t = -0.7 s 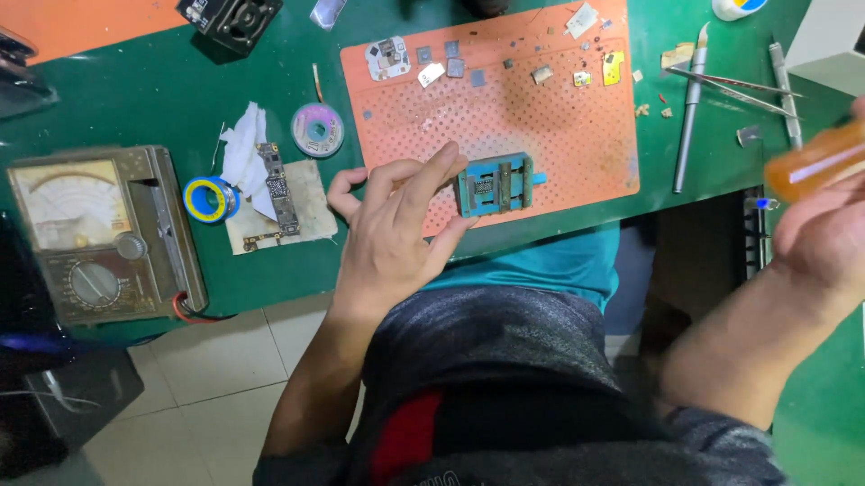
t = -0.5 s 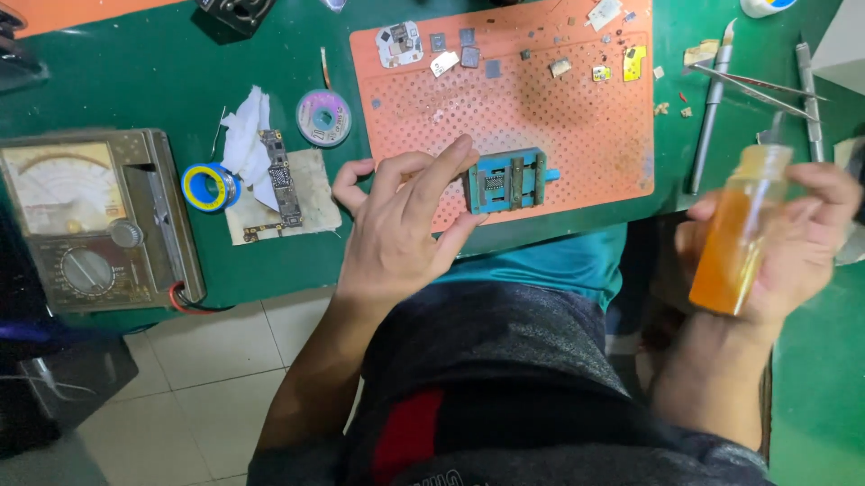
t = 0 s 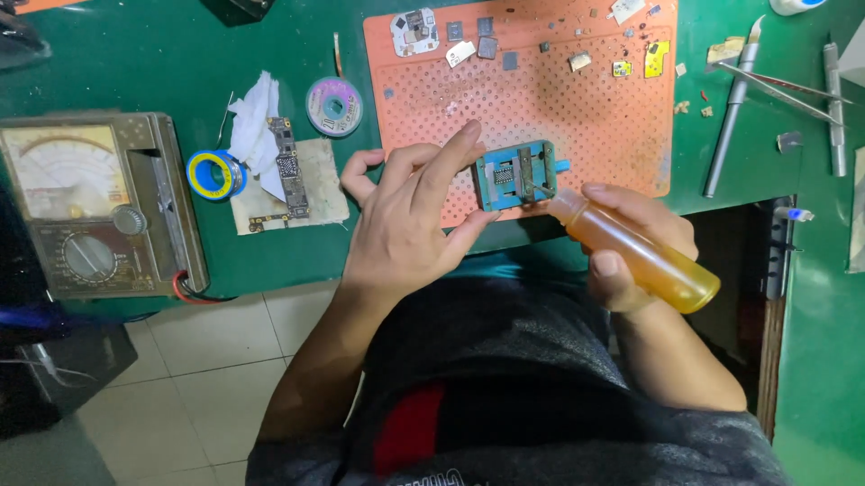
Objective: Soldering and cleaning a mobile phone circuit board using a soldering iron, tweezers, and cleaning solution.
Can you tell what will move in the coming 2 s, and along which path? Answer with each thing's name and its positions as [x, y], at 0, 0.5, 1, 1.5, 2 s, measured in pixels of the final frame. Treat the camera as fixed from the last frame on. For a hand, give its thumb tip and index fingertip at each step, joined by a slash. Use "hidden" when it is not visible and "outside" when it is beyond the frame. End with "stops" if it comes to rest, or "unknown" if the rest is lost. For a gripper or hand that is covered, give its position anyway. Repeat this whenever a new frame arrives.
squeeze bottle of amber liquid: [635, 252] [583, 246] [579, 245] [586, 245] [586, 252]
right hand: [608, 253]/[595, 192] [550, 238]/[552, 188] [548, 234]/[549, 189] [552, 233]/[556, 189] [555, 240]/[562, 193]

